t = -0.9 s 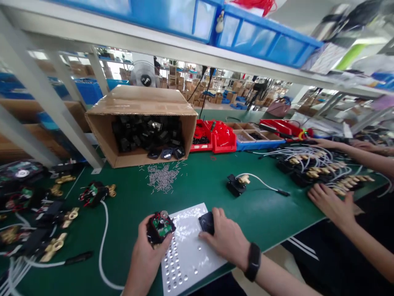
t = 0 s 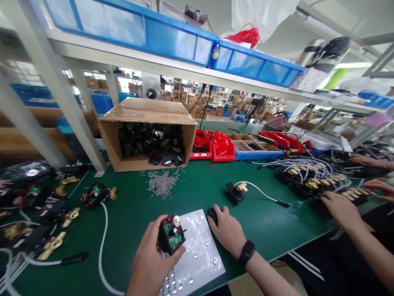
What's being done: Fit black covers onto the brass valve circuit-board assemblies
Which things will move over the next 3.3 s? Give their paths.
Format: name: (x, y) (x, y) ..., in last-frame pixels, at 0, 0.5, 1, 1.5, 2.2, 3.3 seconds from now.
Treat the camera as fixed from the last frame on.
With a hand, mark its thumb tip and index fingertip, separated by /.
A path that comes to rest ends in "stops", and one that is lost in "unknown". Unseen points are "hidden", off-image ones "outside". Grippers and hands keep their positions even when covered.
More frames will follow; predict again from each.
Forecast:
brass valve circuit-board assembly with white cable: (171, 235) (184, 245) (173, 237) (183, 232) (175, 232) (196, 223)
black plastic cover: (213, 216) (196, 237) (185, 236) (197, 232) (171, 242) (180, 239)
dark tweezers: hidden hidden hidden (211, 254) (191, 258) (195, 206)
left hand: (179, 243)/(167, 217) (193, 258)/(187, 224) (188, 255)/(174, 223) (179, 264)/(165, 230) (145, 186)/(138, 183) (158, 195)/(157, 198)
right hand: (214, 215)/(213, 210) (197, 234)/(189, 224) unknown

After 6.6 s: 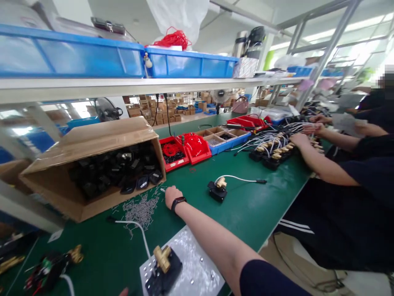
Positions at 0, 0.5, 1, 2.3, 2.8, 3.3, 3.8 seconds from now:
brass valve circuit-board assembly with white cable: (163, 268) (163, 268) (163, 268) (163, 268) (163, 268) (163, 268) (180, 248)
black plastic cover: (167, 278) (167, 278) (167, 278) (167, 278) (167, 278) (166, 279) (185, 253)
dark tweezers: hidden (194, 229) (198, 246) (184, 276) outside hidden hidden
right hand: (164, 195)/(167, 192) (182, 250)/(179, 240) (186, 259)/(185, 260) (179, 275)/(176, 282) (186, 287)/(174, 278) (173, 280)/(162, 256) (181, 260)/(177, 225)

